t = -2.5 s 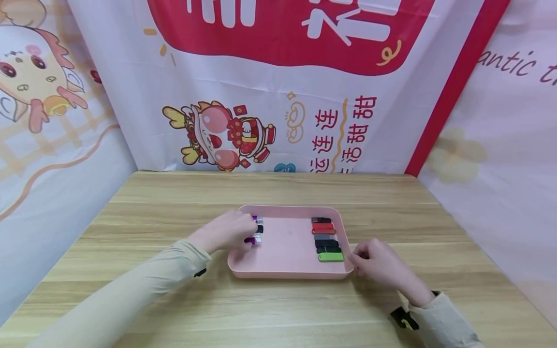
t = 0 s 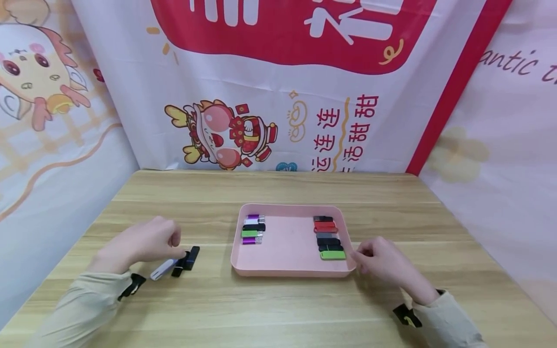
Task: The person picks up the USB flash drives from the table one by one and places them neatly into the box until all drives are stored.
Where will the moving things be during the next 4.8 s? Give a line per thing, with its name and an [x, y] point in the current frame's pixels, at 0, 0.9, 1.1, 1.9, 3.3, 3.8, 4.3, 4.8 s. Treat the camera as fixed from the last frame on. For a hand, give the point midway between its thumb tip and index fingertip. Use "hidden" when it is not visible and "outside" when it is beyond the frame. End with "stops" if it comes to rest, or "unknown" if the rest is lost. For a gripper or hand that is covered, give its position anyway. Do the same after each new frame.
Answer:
white and lavender USB drive: [164, 269] [164, 269] [164, 268] [163, 268] [171, 254] [187, 239] [209, 227] [227, 228]
left hand: [175, 251] [167, 263] [167, 264] [162, 263] [168, 251] [183, 239] [204, 231] [224, 232]

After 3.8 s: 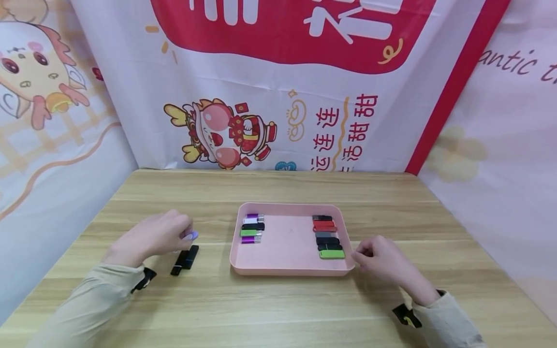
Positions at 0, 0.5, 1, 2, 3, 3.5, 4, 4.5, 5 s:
white and lavender USB drive: [186, 238] [207, 226] [225, 227] [250, 235] [252, 248] stops
left hand: [181, 238] [203, 230] [223, 231] [247, 239] [247, 247] [247, 241] [204, 231] [176, 254] [175, 259]

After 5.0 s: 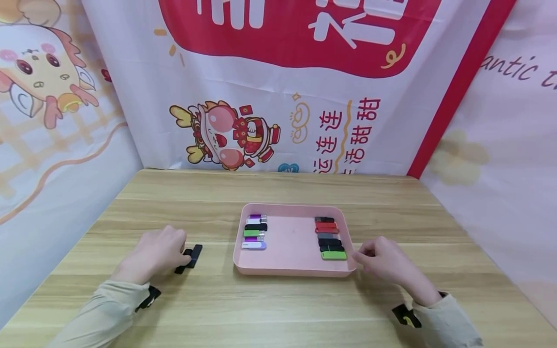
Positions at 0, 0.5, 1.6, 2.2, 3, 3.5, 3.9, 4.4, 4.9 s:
glossy black USB drive with silver band: [184, 261] [184, 261] [180, 260] [181, 258] [192, 247] [210, 237] [226, 231] [253, 236] [256, 247]
left hand: [179, 257] [180, 256] [176, 260] [176, 261] [182, 250] [201, 241] [218, 236] [246, 240] [252, 248]

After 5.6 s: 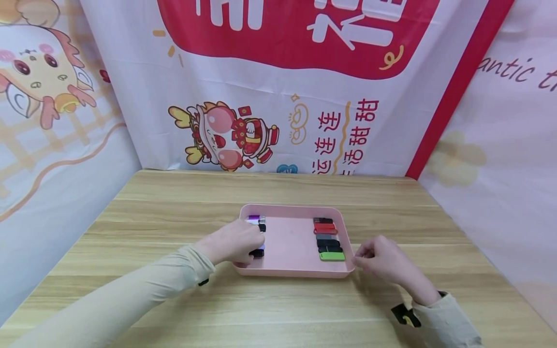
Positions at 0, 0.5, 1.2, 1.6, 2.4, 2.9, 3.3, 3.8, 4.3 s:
left hand: [245, 252] [243, 250] [229, 238] [199, 245] [189, 253] [188, 256] stops

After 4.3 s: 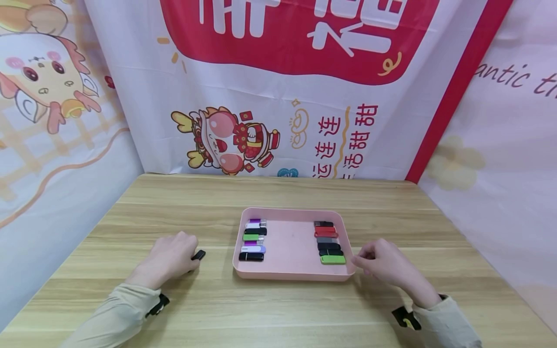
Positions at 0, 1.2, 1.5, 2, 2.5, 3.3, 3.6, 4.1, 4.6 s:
matte black USB drive: [197, 258] [210, 246] [216, 245] [227, 241] [238, 241] [251, 248] [252, 254] [253, 261] [252, 263]
left hand: [189, 259] [204, 250] [208, 248] [220, 245] [232, 244] [244, 251] [244, 256] stops

